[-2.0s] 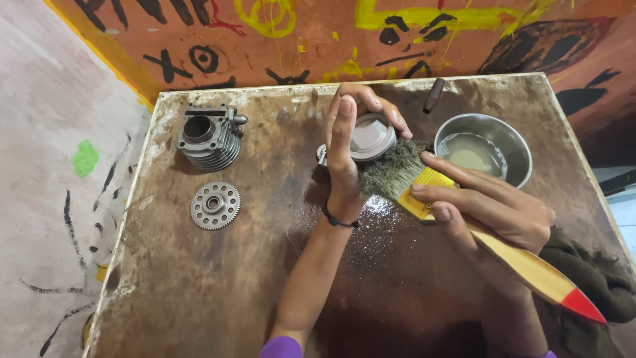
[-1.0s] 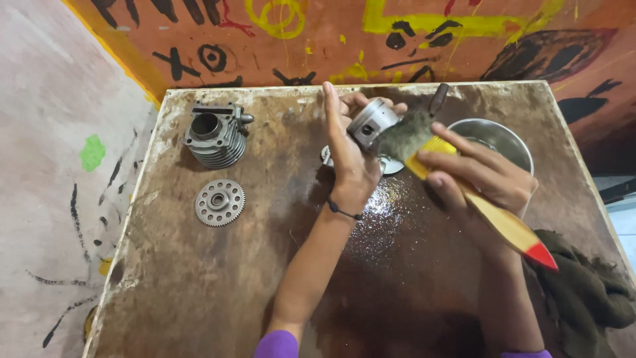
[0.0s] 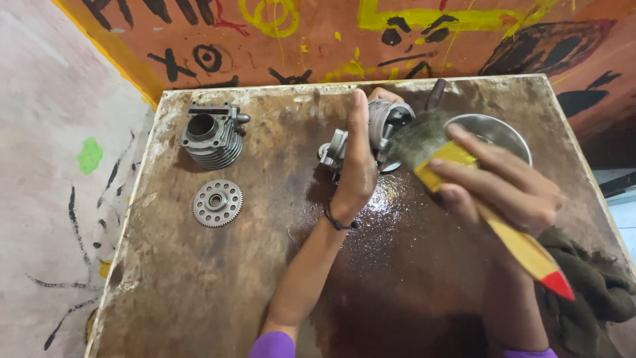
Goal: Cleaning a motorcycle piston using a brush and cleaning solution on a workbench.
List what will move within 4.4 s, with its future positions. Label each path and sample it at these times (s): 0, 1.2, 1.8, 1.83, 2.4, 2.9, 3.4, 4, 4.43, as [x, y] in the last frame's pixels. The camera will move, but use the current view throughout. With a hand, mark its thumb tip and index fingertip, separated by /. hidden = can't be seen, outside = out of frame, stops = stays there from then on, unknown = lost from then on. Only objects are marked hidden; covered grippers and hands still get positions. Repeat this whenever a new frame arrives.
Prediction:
silver metal piston: [390, 125] [394, 118] [394, 124] [394, 125] [383, 131] [378, 133] [374, 134] [377, 137] [387, 139]
yellow paintbrush with red-tipped wooden handle: [471, 193] [486, 183] [498, 182] [498, 182] [486, 188] [473, 202] [477, 193] [479, 204] [494, 211]
left hand: [355, 93]/[397, 119] [389, 139]/[365, 97] [371, 130]/[349, 99] [369, 129]/[351, 99] [379, 134]/[402, 115] [365, 112]/[403, 130] [358, 119]/[401, 132] [365, 123]/[406, 136] [359, 109]/[406, 132]
right hand: [441, 181]/[447, 160] [480, 164]/[465, 149] [483, 170]/[470, 152] [482, 175]/[470, 153] [479, 189]/[465, 150] [462, 204]/[447, 169] [459, 187]/[455, 155] [453, 181]/[451, 175] [467, 193]/[463, 189]

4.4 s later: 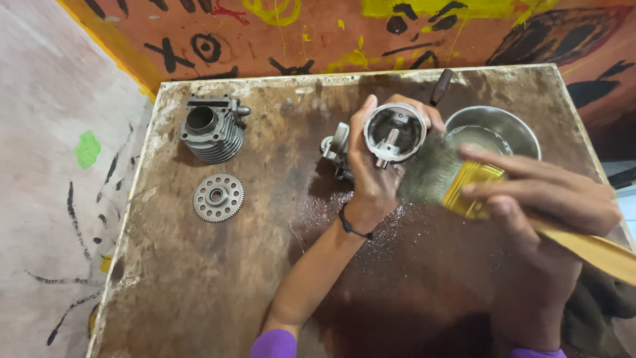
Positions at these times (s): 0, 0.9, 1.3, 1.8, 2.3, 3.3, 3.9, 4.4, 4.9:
silver metal piston: [396, 132] [415, 145] [422, 131] [433, 142] [431, 128] [428, 102] [425, 107] [429, 108] [435, 111]
yellow paintbrush with red-tipped wooden handle: [512, 210] [505, 210] [522, 182] [568, 184] [561, 188] [535, 186] [534, 178] [532, 187] [546, 190]
left hand: [366, 101]/[416, 125] [378, 111]/[425, 131] [431, 115]/[435, 117] [461, 194]/[457, 126] [450, 172]/[425, 103] [416, 112]/[413, 84] [418, 114]/[401, 103] [430, 122]/[399, 112] [430, 125]/[400, 116]
right hand: [483, 191]/[477, 186] [474, 189]/[477, 176] [502, 160]/[503, 146] [570, 165]/[545, 163] [554, 178]/[535, 170] [519, 167]/[513, 155] [513, 161]/[518, 140] [505, 167]/[514, 174] [538, 180]/[541, 182]

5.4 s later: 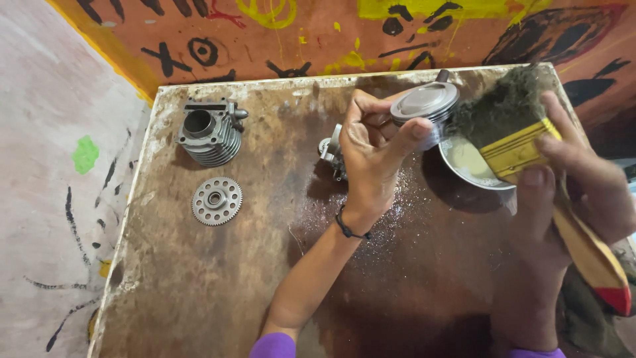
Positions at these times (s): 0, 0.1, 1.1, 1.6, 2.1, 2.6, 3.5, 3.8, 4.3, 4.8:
silver metal piston: [425, 111] [424, 111] [423, 108] [415, 105] [407, 112] [403, 104] [420, 129] [422, 138] [426, 134] [417, 129]
yellow paintbrush with red-tipped wooden handle: [544, 179] [546, 175] [526, 184] [508, 180] [509, 178] [506, 182] [546, 194] [554, 207] [551, 205] [543, 195]
left hand: [420, 124]/[395, 114] [419, 123]/[394, 112] [417, 118]/[393, 110] [377, 94]/[410, 75] [364, 100]/[405, 88] [363, 97]/[402, 87] [397, 121]/[425, 106] [405, 135]/[424, 120] [402, 128]/[426, 105] [391, 135]/[420, 100]
right hand: [542, 161]/[559, 143] [533, 152]/[563, 123] [515, 194]/[527, 183] [483, 156]/[492, 151] [492, 161]/[500, 161] [484, 162]/[492, 160] [533, 191]/[542, 190] [541, 207]/[554, 203] [539, 198]/[548, 191] [529, 188]/[535, 187]

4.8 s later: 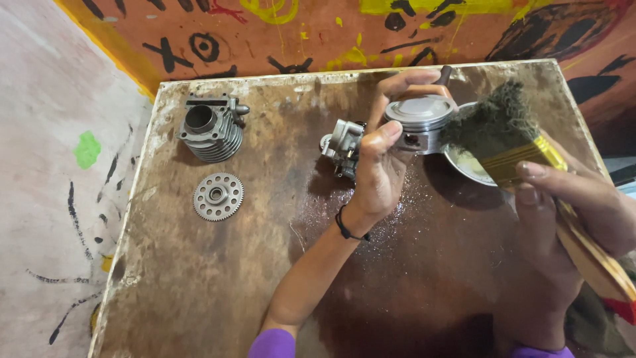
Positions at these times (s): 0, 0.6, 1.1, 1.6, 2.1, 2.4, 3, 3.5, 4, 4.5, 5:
silver metal piston: [419, 124] [423, 129] [413, 134] [416, 136] [416, 135] [412, 130] [410, 133] [420, 121] [419, 138] stops
yellow paintbrush with red-tipped wooden handle: [547, 191] [558, 180] [569, 196] [563, 203] [538, 202] [528, 207] [536, 195] [558, 189] [557, 175] [566, 189] [562, 186]
left hand: [394, 130]/[423, 95] [398, 135]/[413, 94] [368, 127]/[421, 106] [377, 130]/[416, 106] [385, 136]/[402, 103] [388, 132]/[399, 104] [380, 131]/[412, 116] [406, 135]/[421, 96] [426, 125]/[431, 131] [433, 133]/[436, 140] [431, 133]/[433, 139]
right hand: [532, 184]/[538, 182] [546, 193]/[550, 182] [563, 172]/[533, 148] [559, 209]/[562, 202] [527, 199]/[530, 192] [506, 195]/[501, 194] [502, 178]/[507, 180] [528, 188]/[572, 172] [603, 185]/[577, 168] [602, 195]/[572, 182] [612, 188]/[571, 177]

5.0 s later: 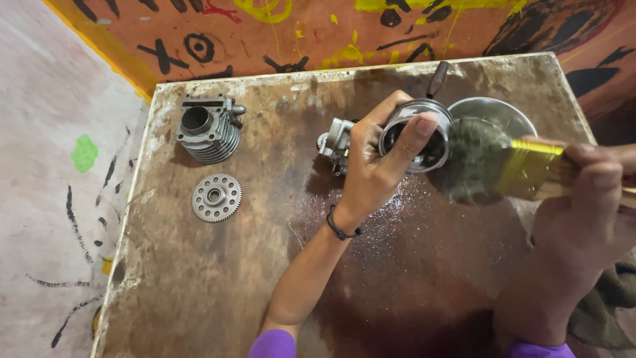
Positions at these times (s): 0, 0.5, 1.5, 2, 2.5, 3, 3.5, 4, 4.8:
yellow paintbrush with red-tipped wooden handle: [559, 176] [559, 178] [565, 175] [569, 196] [565, 172] [588, 213] [578, 204] [585, 206] [575, 222]
left hand: [427, 125]/[430, 132] [425, 122]/[426, 129] [419, 128]/[422, 139] [434, 135]/[433, 131] [430, 130]/[425, 139] [443, 136]/[434, 136] [442, 131]/[434, 132] [447, 135]/[437, 135] [441, 127]/[434, 128]
right hand: [609, 176]/[568, 166] [612, 186]/[565, 167] [612, 195]/[581, 175] [626, 211]/[574, 190] outside/[581, 196] [609, 182]/[577, 161] [603, 168]/[579, 151] [621, 162]/[608, 154] outside/[584, 209]

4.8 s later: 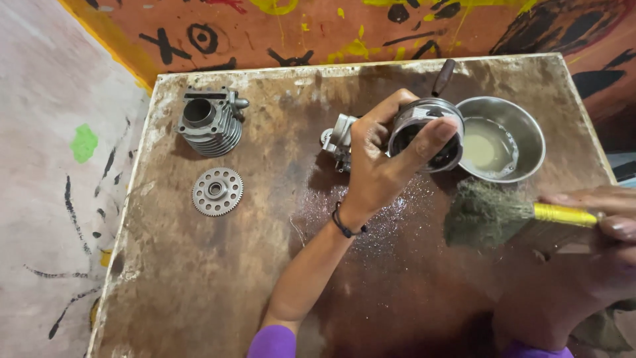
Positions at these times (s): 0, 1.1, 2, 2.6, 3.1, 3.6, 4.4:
silver metal piston: [427, 135] [421, 135] [420, 133] [405, 139] [394, 144] [367, 108] [330, 99]
yellow paintbrush with red-tipped wooden handle: [578, 229] [560, 175] [572, 183] [534, 182] [526, 182] [562, 129] [499, 117]
left hand: [447, 130]/[439, 130] [440, 128]/[433, 133] [425, 113]/[430, 96] [382, 101]/[423, 119] [360, 99]/[416, 119] [333, 98]/[361, 82] [288, 74]/[344, 83]
right hand: outside/[588, 216] [586, 185]/[577, 173] [610, 201]/[581, 181] [546, 175]/[544, 183] [543, 172]/[537, 173] [549, 111]/[547, 110] [486, 105]/[493, 108]

